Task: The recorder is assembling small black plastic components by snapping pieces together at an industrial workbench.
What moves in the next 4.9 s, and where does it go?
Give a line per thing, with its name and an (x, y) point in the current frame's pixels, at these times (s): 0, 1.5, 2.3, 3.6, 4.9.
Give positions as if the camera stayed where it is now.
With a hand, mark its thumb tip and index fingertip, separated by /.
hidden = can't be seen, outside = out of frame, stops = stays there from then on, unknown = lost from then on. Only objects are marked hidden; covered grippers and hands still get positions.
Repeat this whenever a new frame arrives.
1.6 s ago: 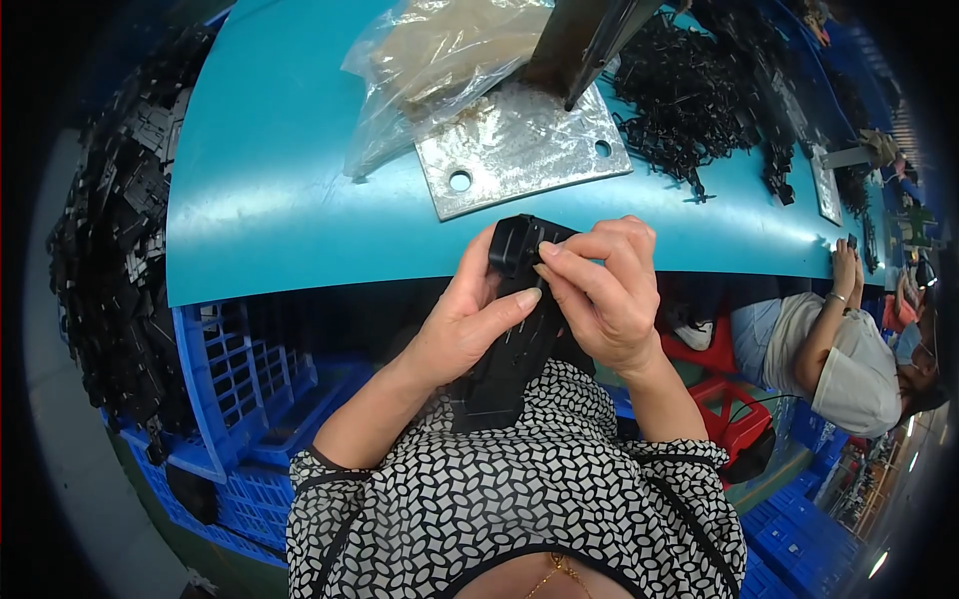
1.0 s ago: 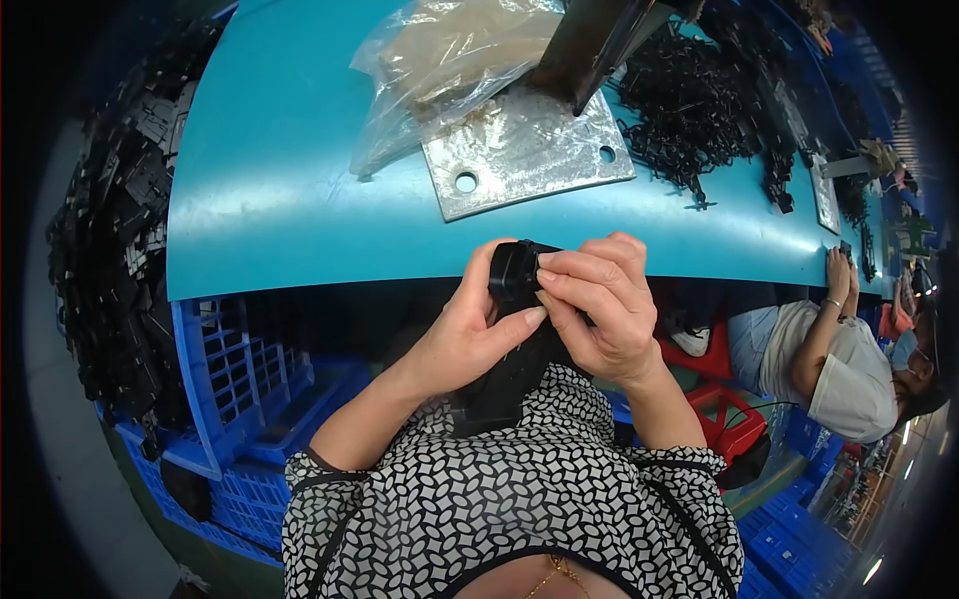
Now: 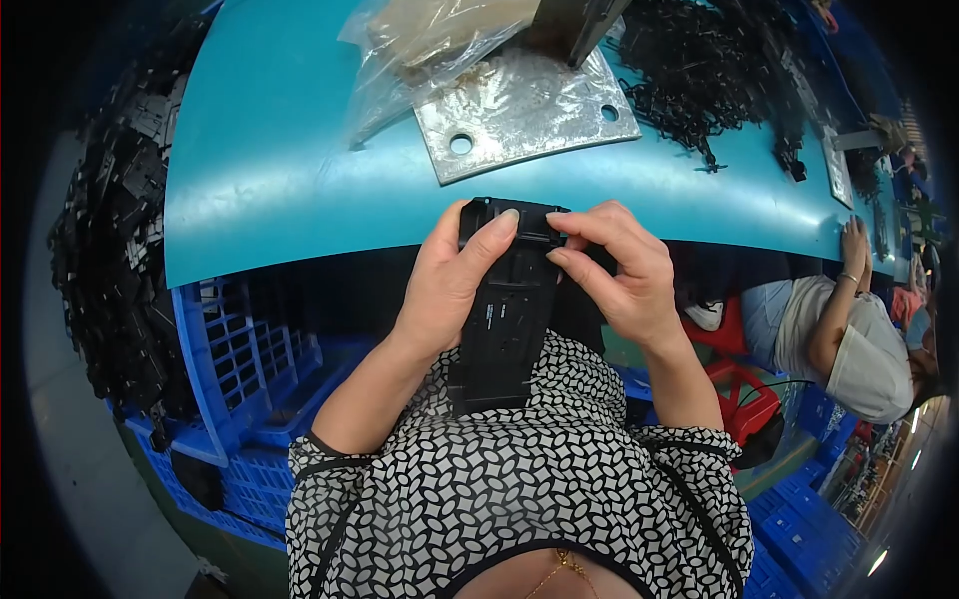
black plastic toy car chassis: (503, 307) (507, 302) (586, 259) (561, 213) (563, 202)
left hand: (505, 215)/(514, 213) (523, 215)/(512, 207) (526, 151)/(540, 150) (515, 102)/(535, 109) (520, 82)/(536, 86)
right hand: (562, 259)/(558, 222) (546, 277)/(560, 225) (652, 184)/(593, 167) (626, 120)/(593, 126) (656, 116)/(614, 116)

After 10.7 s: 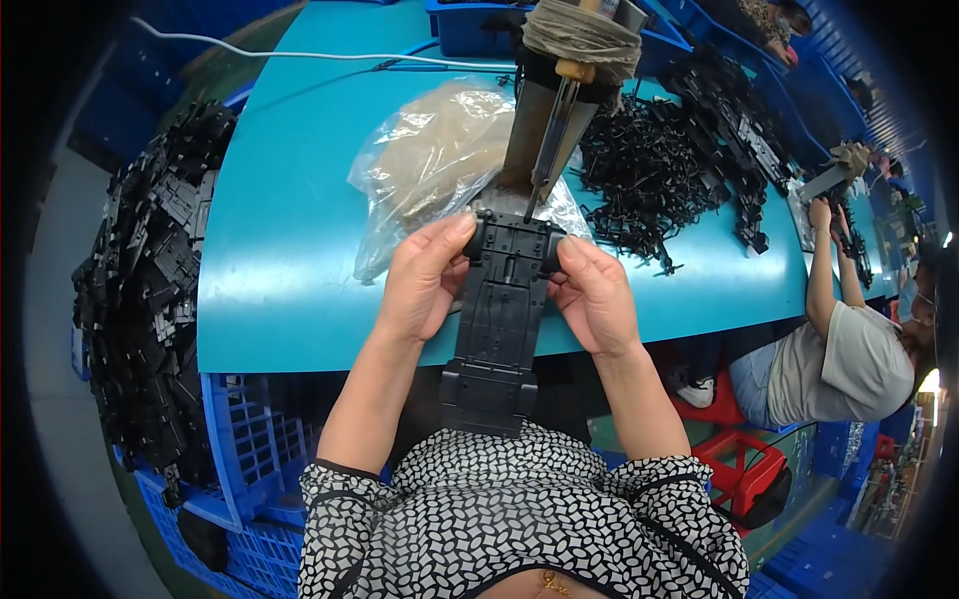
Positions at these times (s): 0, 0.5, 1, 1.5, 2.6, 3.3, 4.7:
black plastic toy car chassis: (501, 320) (486, 321) (486, 322) (484, 320) (482, 320) (483, 318) (531, 304)
left hand: (467, 223)/(488, 226) (450, 224)/(467, 214) (445, 223)/(466, 213) (447, 220)/(467, 210) (446, 215)/(464, 209) (445, 216)/(465, 206) (505, 191)/(523, 196)
right hand: (571, 244)/(545, 250) (559, 247)/(527, 251) (558, 247)/(528, 250) (557, 245)/(523, 247) (553, 240)/(522, 239) (552, 240)/(522, 238) (609, 225)/(575, 218)

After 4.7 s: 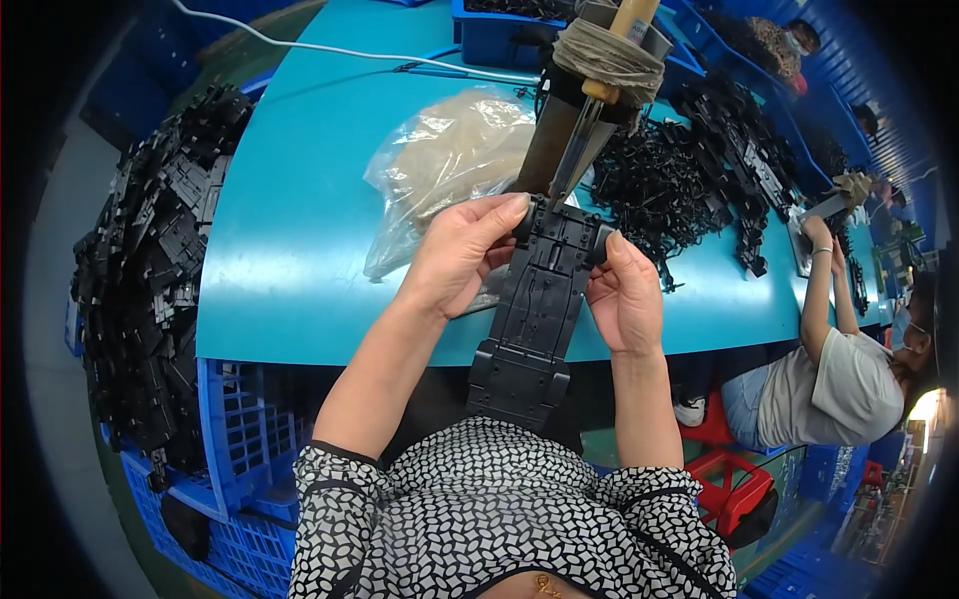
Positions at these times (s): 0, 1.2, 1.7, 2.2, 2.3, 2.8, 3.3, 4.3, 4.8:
black plastic toy car chassis: (538, 311) (539, 308) (538, 306) (538, 306) (536, 307) (504, 302) (492, 294) stops
left hand: (521, 200)/(536, 207) (524, 189)/(541, 199) (525, 188)/(539, 197) (527, 188)/(542, 199) (525, 188)/(540, 199) (492, 192)/(504, 201) (478, 180)/(490, 189) stops
right hand: (618, 240)/(585, 231) (624, 230)/(590, 227) (624, 231)/(592, 226) (625, 232)/(590, 225) (624, 232)/(590, 227) (588, 234)/(559, 231) (579, 223)/(546, 220) (575, 215)/(546, 212) (575, 214)/(545, 211)

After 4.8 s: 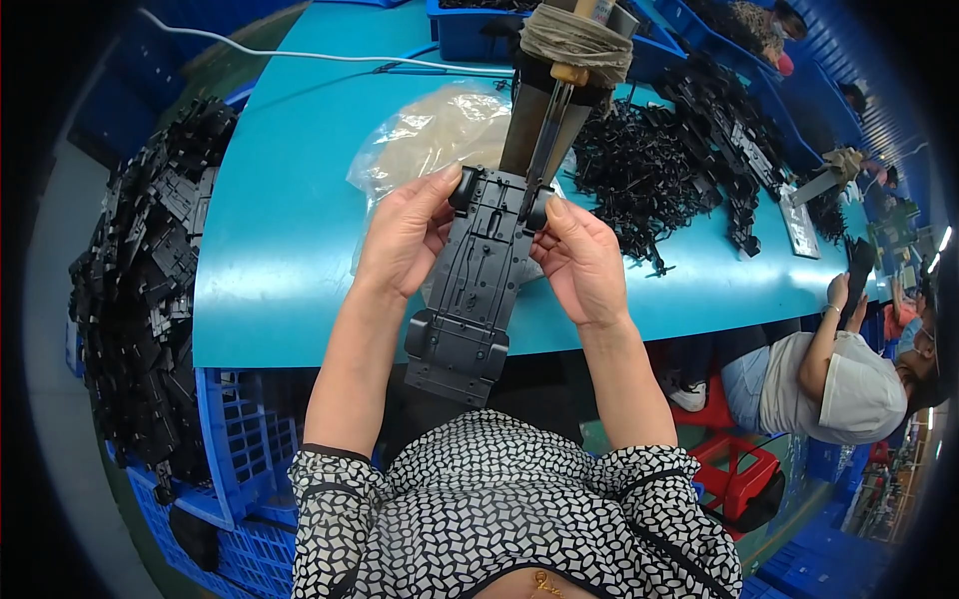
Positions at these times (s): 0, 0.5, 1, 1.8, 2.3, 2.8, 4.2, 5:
black plastic toy car chassis: (475, 283) (474, 283) (476, 283) (483, 309) (530, 372) (745, 183) hidden hidden
left hand: (453, 168)/(467, 179) (453, 167)/(466, 178) (453, 169)/(468, 175) (452, 205)/(463, 200) (401, 279)/(407, 257) (397, 302)/(395, 278) (150, 440)/(136, 448) (145, 409)/(132, 410)
right hand: (556, 201)/(527, 200) (558, 203)/(528, 199) (559, 202)/(529, 200) (554, 235)/(527, 234) (587, 291)/(566, 285) (784, 216)/(769, 205) (688, 260)/(688, 257) (674, 261)/(684, 253)

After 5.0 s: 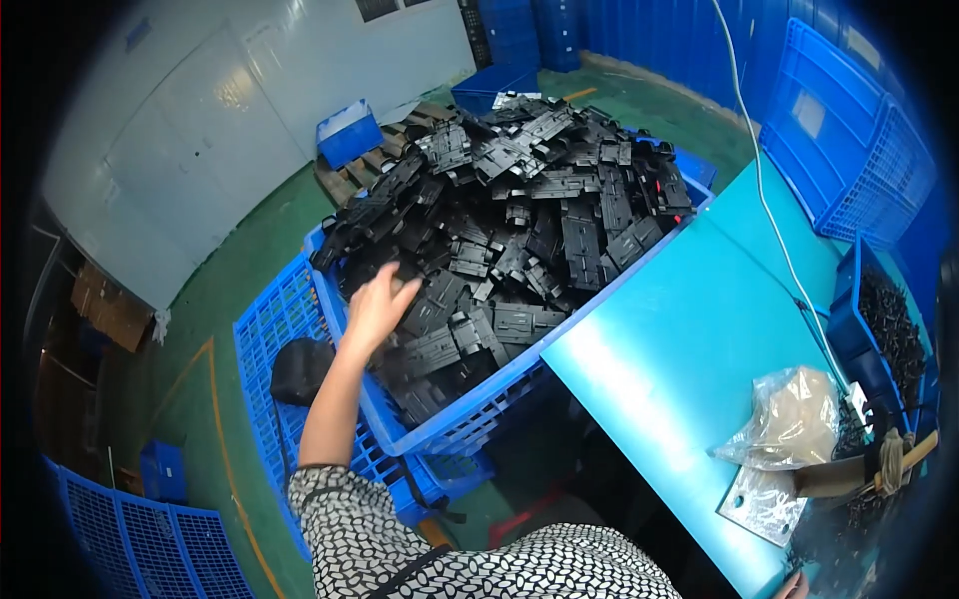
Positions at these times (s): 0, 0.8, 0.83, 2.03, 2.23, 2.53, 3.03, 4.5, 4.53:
black plastic toy car chassis: hidden (489, 162) (488, 162) (494, 157) (494, 158) (494, 155) (498, 161) (437, 187) (436, 189)
black plastic toy car chassis: (393, 183) (450, 138) (449, 139) (445, 154) (445, 154) (445, 154) (445, 154) hidden hidden
left hand: (421, 288)/(398, 265) (474, 160)/(474, 180) (473, 161)/(476, 178) (499, 165)/(497, 167) (498, 168)/(495, 169) (500, 166)/(499, 167) (499, 171)/(496, 175) (448, 198)/(434, 197) (447, 200)/(433, 198)

